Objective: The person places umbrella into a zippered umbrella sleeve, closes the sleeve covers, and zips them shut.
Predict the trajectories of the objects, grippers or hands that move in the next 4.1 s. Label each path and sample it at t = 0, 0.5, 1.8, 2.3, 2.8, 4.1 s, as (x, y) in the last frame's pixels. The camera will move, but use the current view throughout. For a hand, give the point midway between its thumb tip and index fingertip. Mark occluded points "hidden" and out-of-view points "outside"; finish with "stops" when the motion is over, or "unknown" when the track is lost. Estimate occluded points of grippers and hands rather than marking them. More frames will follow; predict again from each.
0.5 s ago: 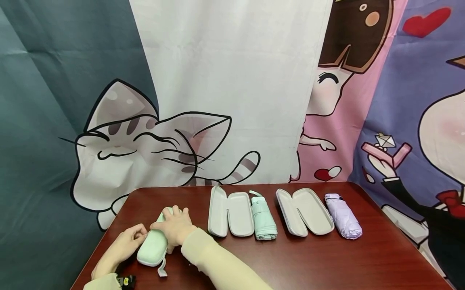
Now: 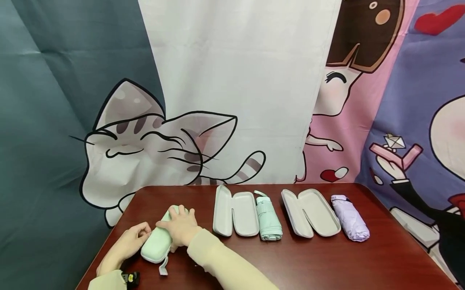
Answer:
left hand: (148, 237) (148, 240) (146, 240) (143, 242) (139, 241) (135, 236)

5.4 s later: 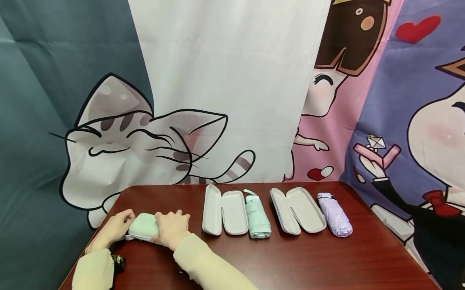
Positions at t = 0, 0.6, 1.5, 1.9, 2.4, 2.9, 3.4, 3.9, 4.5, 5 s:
mint green zippered umbrella case: (155, 230) (159, 225) (166, 223) (169, 220) (169, 220) (170, 219) stops
left hand: (132, 223) (143, 213) (151, 205) (153, 205) (153, 204) (157, 203) (156, 205) (159, 206) (161, 207) (157, 201)
right hand: (150, 232) (155, 229) (162, 221) (166, 219) (161, 218) (161, 216) (164, 214) (166, 212) (167, 211) (168, 201)

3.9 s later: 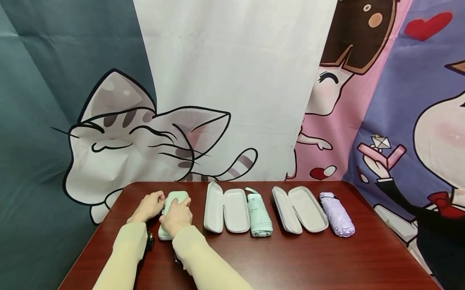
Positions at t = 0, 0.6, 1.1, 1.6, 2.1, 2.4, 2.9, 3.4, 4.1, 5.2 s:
left hand: (161, 203) (163, 204) (159, 198) (169, 186) (188, 189) (201, 194) (207, 199) (206, 204) stops
right hand: (168, 209) (169, 208) (170, 198) (219, 192) (253, 203) (259, 208) (258, 211) (256, 214) (257, 214) (262, 206)

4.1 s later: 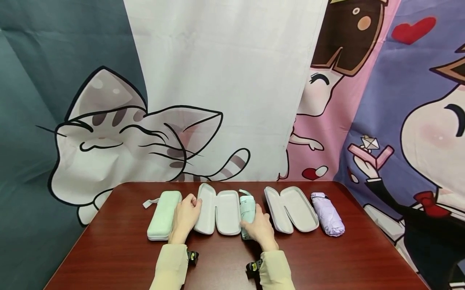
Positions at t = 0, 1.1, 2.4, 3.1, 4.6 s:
folded mint green umbrella: (249, 217) (252, 210) (237, 218) (232, 209) (233, 211)
right hand: (249, 215) (253, 206) (238, 213) (232, 205) (236, 211)

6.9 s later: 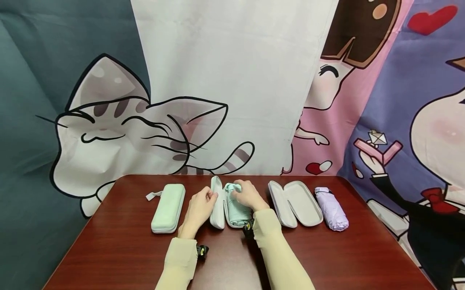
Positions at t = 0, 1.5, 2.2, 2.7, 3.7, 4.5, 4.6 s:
mint green zippered umbrella case: (228, 204) (228, 204) (229, 204) (230, 204) (233, 203) (238, 202) (238, 203)
left hand: (214, 197) (215, 198) (215, 198) (215, 197) (220, 186) (239, 187) (240, 188)
right hand: (232, 189) (224, 193) (247, 194) (246, 200) stops

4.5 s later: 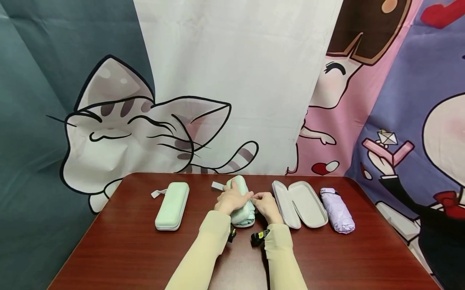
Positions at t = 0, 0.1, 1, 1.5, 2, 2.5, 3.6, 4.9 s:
left hand: (242, 186) (243, 187) (247, 191) (247, 193) (241, 189) (224, 193) (227, 199) (222, 204)
right hand: (251, 201) (251, 202) (252, 207) (251, 205) (251, 193) (243, 194) (241, 209) (235, 212)

